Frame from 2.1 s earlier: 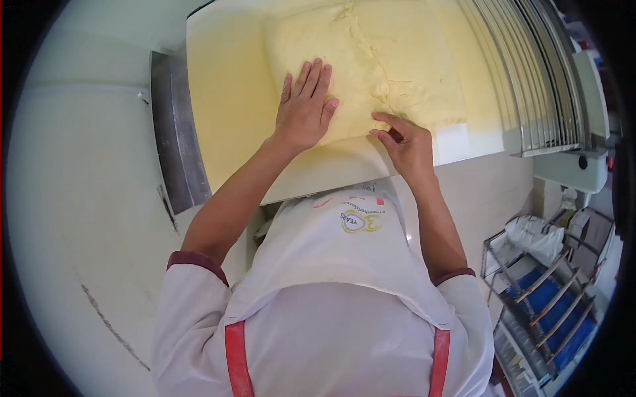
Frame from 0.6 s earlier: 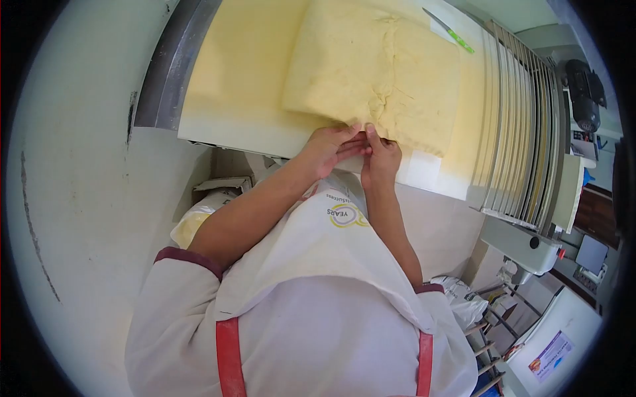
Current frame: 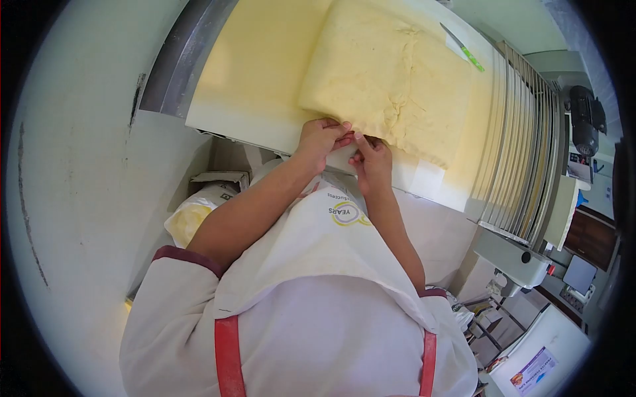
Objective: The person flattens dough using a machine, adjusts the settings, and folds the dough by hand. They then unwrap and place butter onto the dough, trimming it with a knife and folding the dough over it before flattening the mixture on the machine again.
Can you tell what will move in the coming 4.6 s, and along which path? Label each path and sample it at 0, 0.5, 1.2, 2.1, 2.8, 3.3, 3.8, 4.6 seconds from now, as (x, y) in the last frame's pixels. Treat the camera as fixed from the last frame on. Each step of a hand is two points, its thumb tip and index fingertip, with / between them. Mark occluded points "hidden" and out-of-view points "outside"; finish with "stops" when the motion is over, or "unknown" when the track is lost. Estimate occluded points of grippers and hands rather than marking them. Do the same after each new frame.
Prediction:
folded dough slab: (390, 81) (385, 78) (385, 79) (412, 86) (415, 74) (419, 74) (415, 76) (411, 67)
left hand: (351, 121)/(349, 126) (337, 114)/(337, 120) (316, 111)/(315, 118) (338, 135)/(331, 137) (406, 113)/(409, 85) (406, 90)/(407, 69) (412, 67)/(410, 51) (416, 29)/(413, 25)
right hand: (362, 132)/(365, 131) (354, 122)/(357, 122) (344, 123)/(343, 123) (398, 128)/(408, 131) (408, 107)/(414, 105) (410, 94)/(418, 91) (415, 76)/(422, 77) (423, 41)/(428, 46)

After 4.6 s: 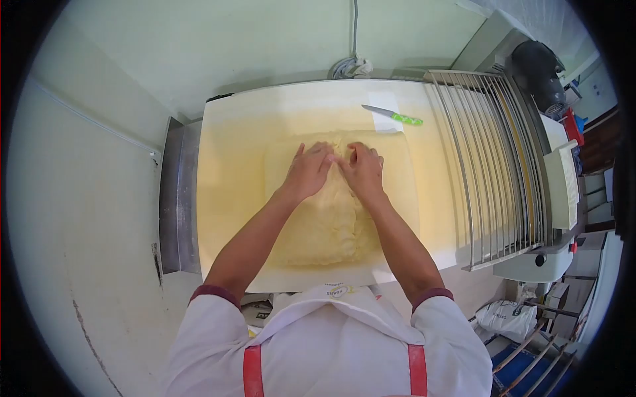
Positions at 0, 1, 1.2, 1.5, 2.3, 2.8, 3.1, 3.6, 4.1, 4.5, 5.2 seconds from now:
folded dough slab: (338, 197) (343, 181) (355, 181) (377, 178) (353, 198) (340, 193) stops
green-handled knife: (394, 115) (387, 114) (391, 120) (415, 152) (411, 190) (420, 282) (381, 221) (264, 150) (271, 157) (273, 244) (428, 281)
left hand: (329, 156)/(328, 147) (354, 169)/(337, 141) (356, 169)/(340, 142) (395, 170)/(386, 142) (410, 166)/(404, 140) (409, 190)/(405, 179) (388, 219)/(392, 224) (256, 152)/(256, 143) (258, 161)/(258, 150) (263, 255)/(260, 241) (384, 251)/(382, 235)
right hand: (343, 158)/(349, 158) (389, 116)/(386, 109) (410, 123)/(405, 114) (431, 154)/(431, 143) (431, 200)/(430, 190) (434, 292)/(439, 278) (408, 247)/(403, 229) (360, 235)/(360, 223) (347, 224)/(349, 211) (349, 255)/(347, 240) (452, 284)/(442, 290)

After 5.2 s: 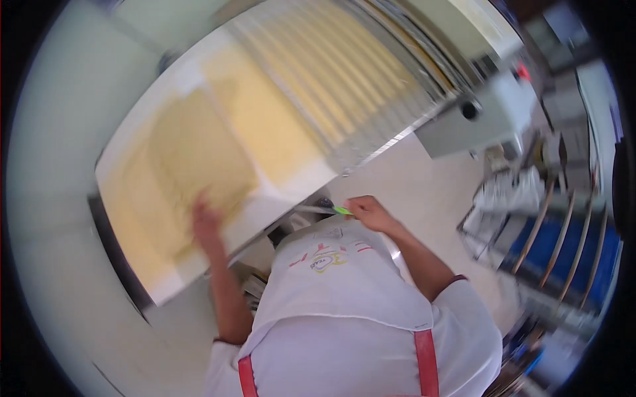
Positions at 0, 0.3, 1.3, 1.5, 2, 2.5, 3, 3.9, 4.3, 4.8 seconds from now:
folded dough slab: (199, 169) (177, 177) (190, 178) (187, 180) (188, 175) (188, 175) (188, 175) (191, 179) (184, 177) (192, 161)
green-handled knife: (331, 209) (396, 159) hidden hidden hidden hidden hidden hidden hidden hidden
left hand: (208, 211)/(199, 197) (146, 230)/(145, 232) (151, 239)/(153, 237) (143, 228)/(146, 226) (149, 235)/(140, 230) (150, 247)/(142, 240) (127, 234)/(116, 225) (124, 181)/(129, 188) (126, 178)/(130, 178) (127, 124)/(130, 119)
right hand: (347, 202)/(345, 213) (403, 165)/(400, 172) (456, 14)/(455, 17) (478, 4)/(469, 3) (280, 147)/(277, 139) (229, 175)/(231, 168) (210, 199)/(209, 188) (197, 107)/(209, 98) (173, 108)/(183, 109) (219, 125)/(208, 136)

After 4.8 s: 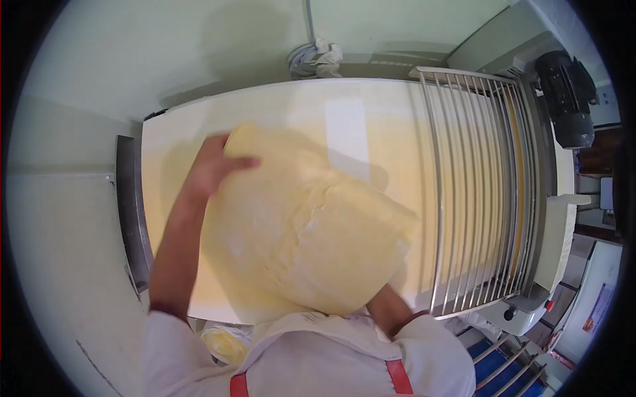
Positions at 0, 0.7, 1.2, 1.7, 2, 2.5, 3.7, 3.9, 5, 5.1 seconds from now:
folded dough slab: (303, 226) (325, 220) (322, 214) (305, 211) (310, 215) (317, 216) (326, 233) (325, 239) (311, 248) (309, 247)
left hand: (259, 165)/(258, 147) (260, 149)/(260, 153) (271, 161)/(253, 147) (244, 162)/(241, 146) (258, 167)/(241, 145) (260, 166)/(241, 144) (286, 285)/(273, 269) (293, 290)/(279, 271) (284, 295)/(276, 276) (280, 299)/(276, 280)
right hand: (363, 225)/(338, 217) (381, 145)/(383, 145) (372, 156)/(388, 133) (242, 150)/(251, 111) (279, 135)/(298, 95) (323, 136)/(346, 98) (379, 275)/(409, 247) (376, 275)/(406, 248) (281, 266)/(298, 237) (278, 267)/(296, 238)

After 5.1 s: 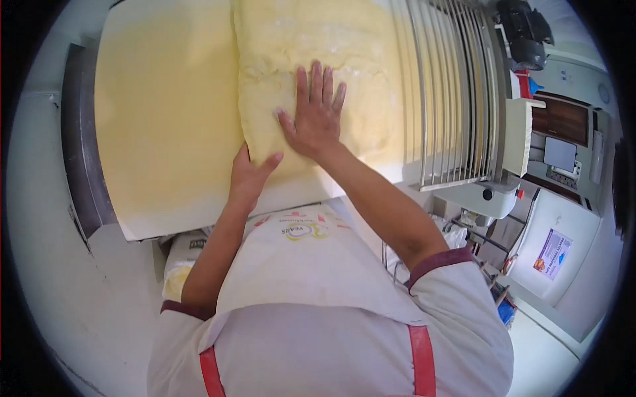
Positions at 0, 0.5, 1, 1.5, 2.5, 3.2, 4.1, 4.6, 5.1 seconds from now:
left hand: (279, 154)/(268, 137) (264, 131)/(246, 104) (321, 55)/(312, 29) (362, 66)/(355, 38) (350, 80)/(343, 48) (301, 56)/(282, 24) (406, 79)/(407, 75) (419, 106)/(421, 86) (433, 242)/(431, 239)
right hand: (276, 110)/(303, 68) (283, 82)/(314, 38) (258, 24)/outside (323, 28)/outside (302, 61)/(315, 21) (326, 45)/(341, 16) (533, 173)/(527, 172) (522, 175)/(516, 170) (515, 169)/(508, 165)

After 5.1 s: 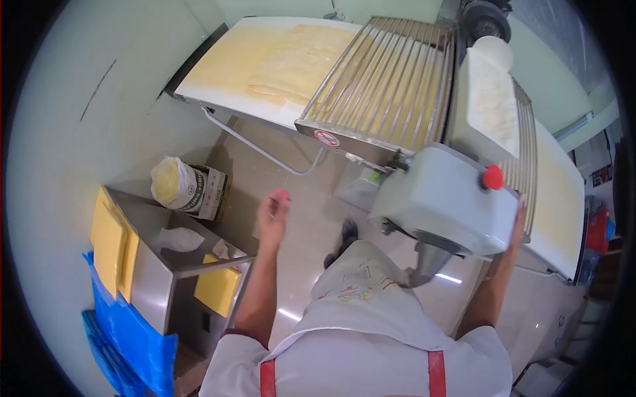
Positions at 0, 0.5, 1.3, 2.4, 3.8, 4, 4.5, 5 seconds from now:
gray dough sheeter adjustment lever: (425, 266) (425, 268) (454, 284) (424, 272) (422, 270) (420, 267) (420, 267) (434, 267)
left hand: (287, 203)/(286, 195) (434, 270)/(430, 275) (440, 282)/(440, 284) (438, 279)/(432, 275) (434, 272)/(428, 274) (429, 272)/(421, 270) (429, 271)/(418, 266) (427, 265)/(415, 264)
right hand: (521, 198)/(508, 193) (510, 188)/(499, 190) (478, 244)/(474, 224) (366, 181)/(380, 162) (511, 194)/(496, 183) (516, 198)/(499, 186) (497, 243)/(498, 221) (480, 234)/(474, 213)

